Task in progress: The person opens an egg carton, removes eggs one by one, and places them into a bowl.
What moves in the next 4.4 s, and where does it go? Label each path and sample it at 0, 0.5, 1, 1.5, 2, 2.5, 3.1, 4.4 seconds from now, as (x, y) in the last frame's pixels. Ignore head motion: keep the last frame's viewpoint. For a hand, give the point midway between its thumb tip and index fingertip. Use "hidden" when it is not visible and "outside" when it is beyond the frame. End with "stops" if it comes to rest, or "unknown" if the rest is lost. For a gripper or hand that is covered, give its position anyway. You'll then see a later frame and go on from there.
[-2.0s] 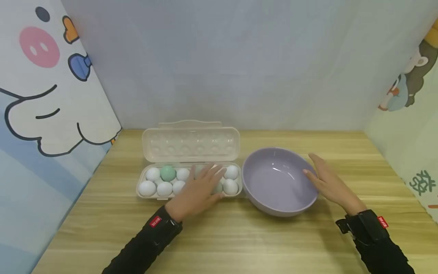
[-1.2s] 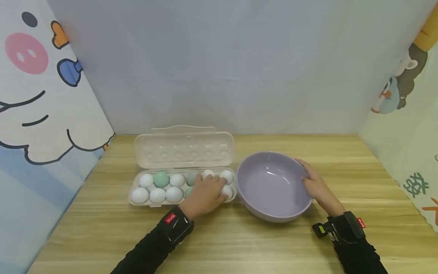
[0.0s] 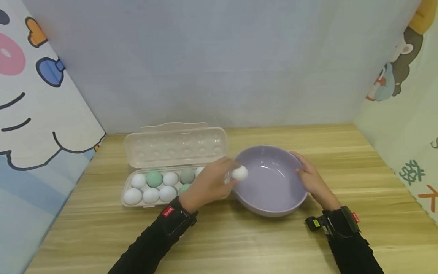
white egg: (240, 174) (259, 179) stops
white egg: (220, 174) (220, 174) (220, 174) (221, 173) (222, 173) (222, 167) (263, 184) (265, 196)
left hand: (234, 172) (250, 179) (255, 180) (241, 166) (218, 173) (219, 165) (254, 182) (196, 168)

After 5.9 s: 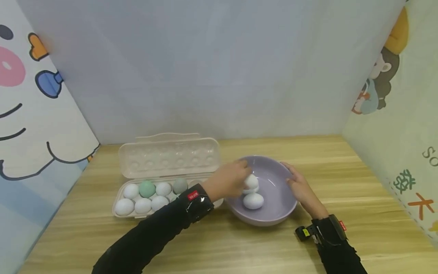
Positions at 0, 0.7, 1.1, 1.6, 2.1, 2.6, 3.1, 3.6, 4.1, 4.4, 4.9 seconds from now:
grey-green egg: (195, 201) (195, 201) (195, 201) (195, 201) (198, 195) (229, 172) (262, 169) (271, 183) (265, 192) stops
left hand: (244, 179) (244, 188) (232, 174) (192, 195) (199, 194) (227, 172) (255, 173) (261, 181) (260, 178) (231, 166) (182, 197)

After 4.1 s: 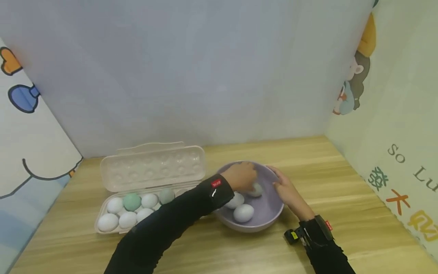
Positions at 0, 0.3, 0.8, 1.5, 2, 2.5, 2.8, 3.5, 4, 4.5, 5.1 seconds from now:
mint green egg: (164, 213) (164, 213) (164, 212) (179, 193) (239, 165) (253, 177) (254, 180) (249, 185) stops
grey-green egg: (166, 196) (166, 196) (166, 196) (166, 196) (166, 196) (166, 196) (166, 196) (166, 196) (166, 196) (167, 196) (224, 178)
left hand: (247, 183) (215, 172) (166, 207) (183, 191) (239, 166) (248, 177) (248, 178) (234, 170) (164, 188) (167, 192) (218, 178)

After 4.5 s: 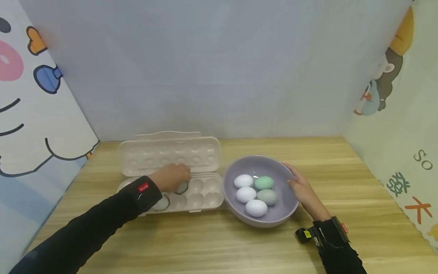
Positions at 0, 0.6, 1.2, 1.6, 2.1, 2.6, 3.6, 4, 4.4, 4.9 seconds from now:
grey-green egg: (181, 186) (240, 173) (281, 207) (273, 210) (267, 208) stops
white egg: (163, 187) (163, 187) (163, 187) (163, 187) (163, 187) (179, 184) (213, 176) (241, 182) (240, 185) (242, 191)
left hand: (181, 182) (235, 172) (274, 201) (267, 202) (251, 182) (176, 180) (209, 177) (238, 180) (237, 182) (238, 187)

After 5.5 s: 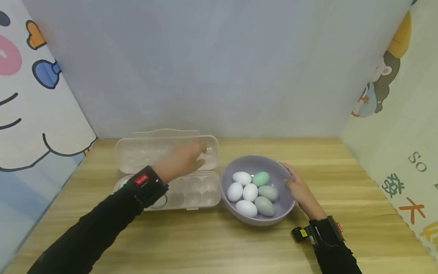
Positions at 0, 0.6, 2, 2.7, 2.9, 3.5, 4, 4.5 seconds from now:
white egg: (159, 201) (159, 199) (237, 159) (255, 170) (256, 171) (253, 175) stops
left hand: (203, 158) (160, 195) (235, 159) (250, 168) (250, 169) (246, 169) (196, 155) (149, 183)

